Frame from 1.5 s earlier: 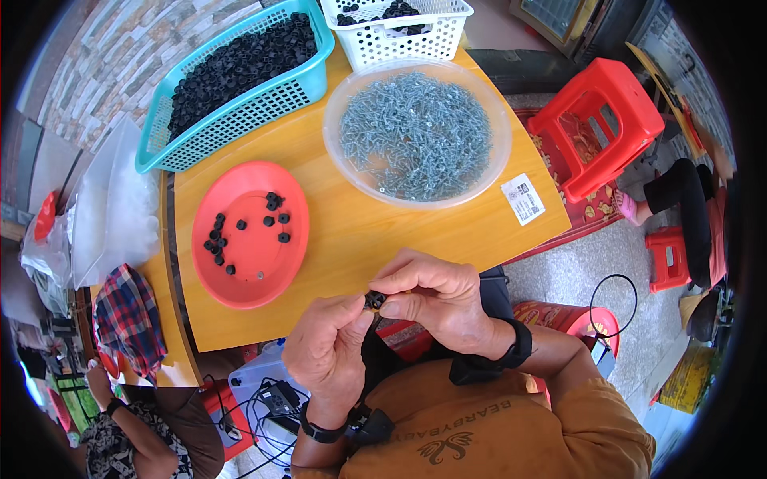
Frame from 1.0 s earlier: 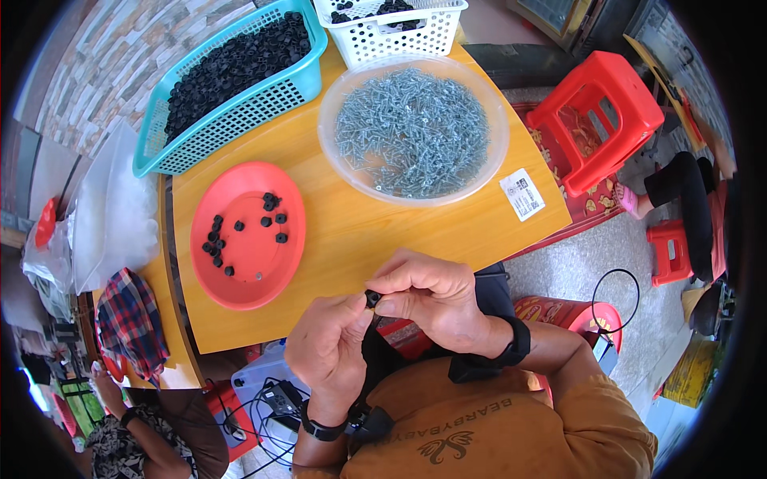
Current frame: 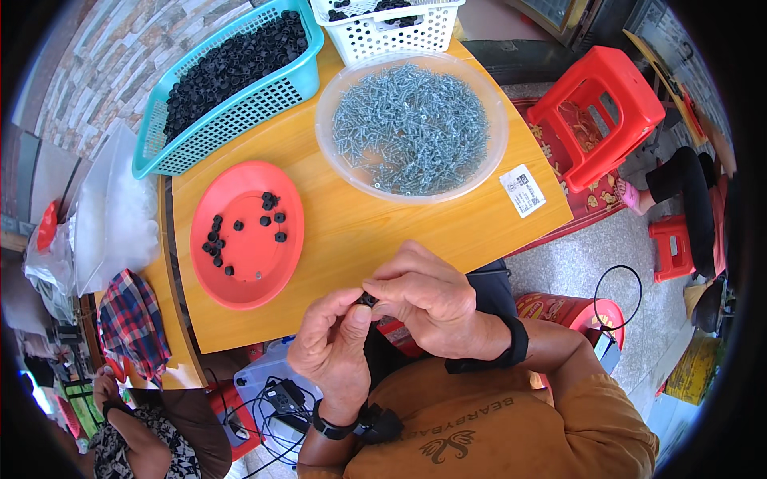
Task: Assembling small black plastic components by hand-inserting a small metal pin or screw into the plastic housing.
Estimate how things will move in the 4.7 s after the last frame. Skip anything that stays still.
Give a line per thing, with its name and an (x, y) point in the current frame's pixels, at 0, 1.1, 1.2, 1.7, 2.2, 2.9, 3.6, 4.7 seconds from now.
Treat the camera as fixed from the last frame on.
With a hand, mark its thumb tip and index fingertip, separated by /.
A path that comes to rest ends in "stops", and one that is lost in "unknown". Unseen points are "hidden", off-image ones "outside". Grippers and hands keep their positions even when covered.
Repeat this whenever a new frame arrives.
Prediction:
black round plastic housing: (368, 299) (366, 290) (366, 290) (368, 287) (370, 282) (375, 288) stops
left hand: (366, 306)/(349, 292) (353, 294)/(345, 286) (352, 293)/(345, 285) (357, 296)/(342, 286) (372, 299)/(363, 290) (379, 304)/(362, 285) (365, 301)/(354, 281) (371, 305)/(351, 291)
right hand: (384, 301)/(375, 288) (373, 297)/(364, 269) (373, 297)/(363, 268) (377, 296)/(366, 269) (385, 291)/(373, 263) (390, 297)/(378, 274) stops

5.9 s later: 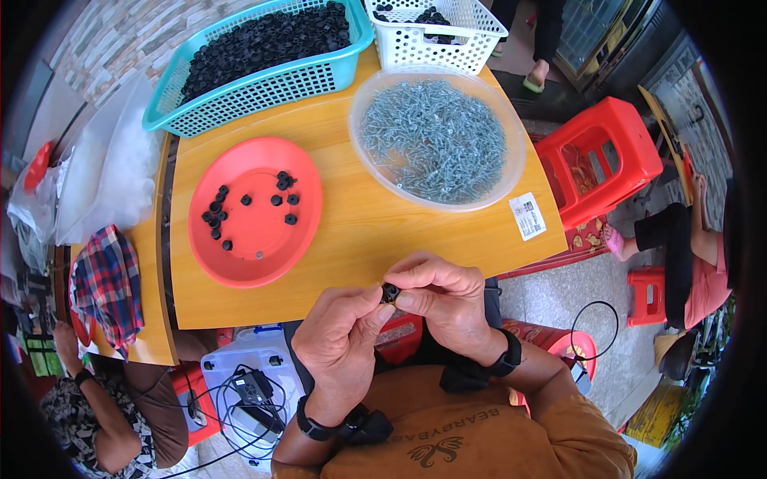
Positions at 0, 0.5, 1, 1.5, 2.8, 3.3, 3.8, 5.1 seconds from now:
black round plastic housing: (389, 292) (385, 292) (382, 295) (374, 280) (381, 284) (384, 283) (383, 283) (471, 26)
left hand: (390, 310)/(378, 297) (385, 308)/(371, 293) (383, 308)/(365, 294) (363, 288)/(356, 281) (371, 292)/(365, 287) (375, 300)/(362, 284) (383, 298)/(367, 280) (242, 257)/(236, 248)
right hand: (398, 299)/(393, 280) (393, 299)/(389, 285) (392, 306)/(387, 282) (381, 296)/(383, 265) (389, 288)/(391, 265) (392, 288)/(390, 263) (398, 292)/(391, 269) (476, 21)/(472, 26)

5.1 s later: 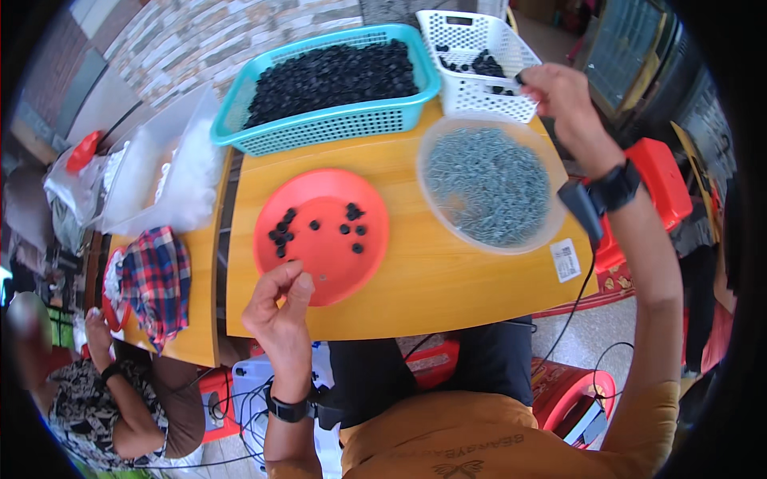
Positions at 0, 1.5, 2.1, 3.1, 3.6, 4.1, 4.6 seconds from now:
small black plastic insert: (314, 225) (426, 303) stops
left hand: (306, 279)/(300, 269) (434, 313)/(430, 302) (436, 324)/(425, 301) (433, 307)/(424, 297) (431, 308)/(425, 299) unknown
right hand: (525, 75)/(520, 79) (437, 297)/(438, 287) (446, 311)/(443, 301) (463, 197)/(465, 199) (456, 204)/(458, 207) (444, 209)/(453, 210) (448, 213)/(451, 212)

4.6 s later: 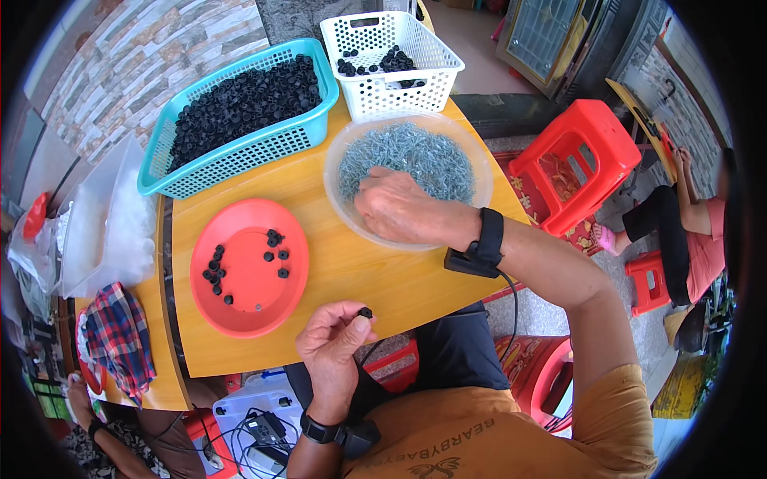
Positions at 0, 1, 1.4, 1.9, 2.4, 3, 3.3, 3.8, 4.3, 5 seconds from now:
small black plastic insert: (364, 313) (362, 323) (359, 325) (359, 327) (350, 325) (340, 327) (338, 330) (319, 336) (321, 342) (312, 339)
small metal pin: hidden (371, 322) hidden hidden hidden (350, 326) (341, 329) (327, 334) (326, 336) (319, 337)
left hand: (367, 319)/(358, 310) (366, 331)/(353, 316) (361, 331)/(348, 316) (362, 334)/(348, 321) (349, 333)/(341, 320) (342, 337)/(330, 319) (341, 342)/(329, 324) (325, 347)/(310, 329) (328, 352)/(311, 335) (314, 348)/(303, 332)
right hand: (374, 217)/(377, 215) (381, 321)/(387, 313) (378, 323)/(379, 319) (375, 330)/(362, 319) (382, 328)/(354, 316) (362, 323)/(354, 318) (355, 325)/(349, 324) (343, 330)/(332, 323) (339, 337)/(337, 335) (331, 337)/(329, 334)

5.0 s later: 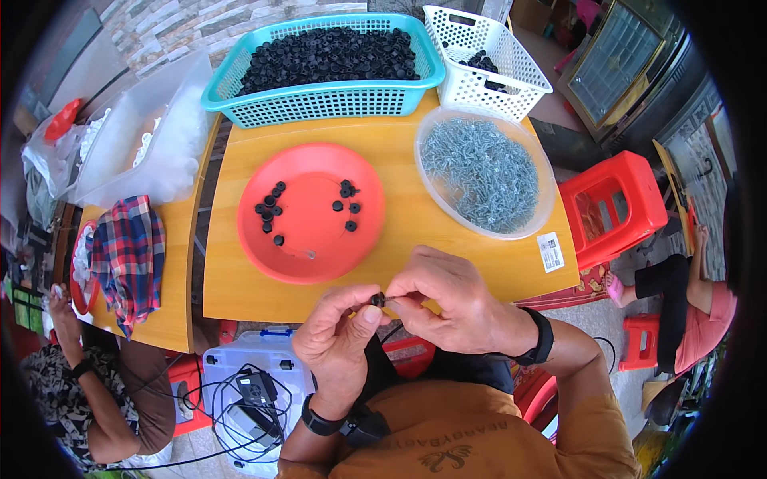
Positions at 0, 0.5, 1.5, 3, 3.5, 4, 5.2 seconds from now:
small black plastic insert: (378, 299) (367, 294) (327, 281) (338, 267) (358, 270) (377, 281) (411, 299)
small metal pin: (388, 298) (377, 292) (338, 278) (345, 259) (363, 263) (384, 277) hidden
black round plastic housing: hidden hidden hidden (359, 276) (374, 289) (420, 280) (425, 293)
left hand: (378, 309)/(368, 290) (369, 304)/(362, 284) (328, 285)/(324, 274) (336, 275)/(332, 263) (353, 276)/(354, 264) (376, 291)/(371, 274) (419, 310)/(406, 291)
right hand: (398, 302)/(404, 296) (384, 298)/(396, 290) (308, 199)/(284, 195) (364, 290)/(367, 270) (385, 296)/(381, 276) (418, 303)/(423, 274) (438, 300)/(424, 280)

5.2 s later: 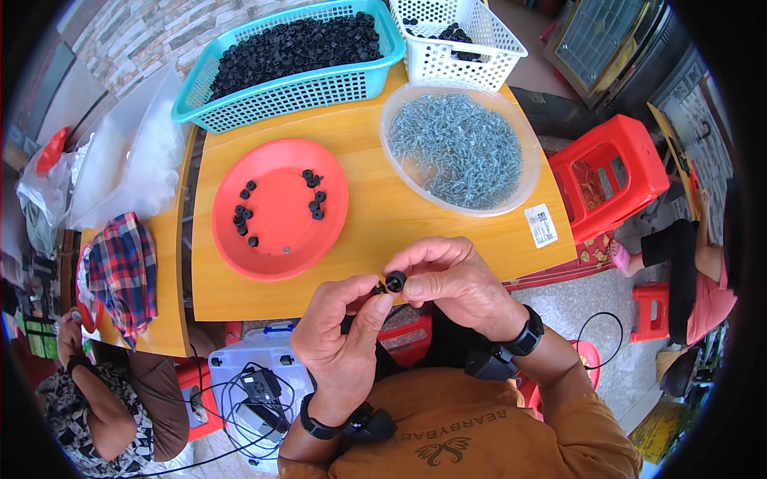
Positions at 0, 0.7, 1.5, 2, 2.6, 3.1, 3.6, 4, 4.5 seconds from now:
black round plastic housing: (394, 281) (392, 285) (398, 296) (392, 300) (388, 300) (401, 296) (409, 299) (407, 302) (400, 294)
left hand: (389, 300)/(373, 281) (390, 299)/(376, 288) (395, 311)/(378, 292) (394, 314)/(378, 295) (390, 310)/(370, 293) (396, 310)/(382, 289) (403, 315)/(389, 304) (405, 318)/(388, 310) (395, 309)/(377, 290)
right hand: (409, 288)/(393, 267) (402, 295)/(392, 272) (406, 306)/(403, 285) (400, 309)/(398, 285) (400, 313)/(405, 281) (414, 308)/(418, 275) (423, 311)/(419, 277) (412, 314)/(410, 284) (404, 308)/(411, 277)

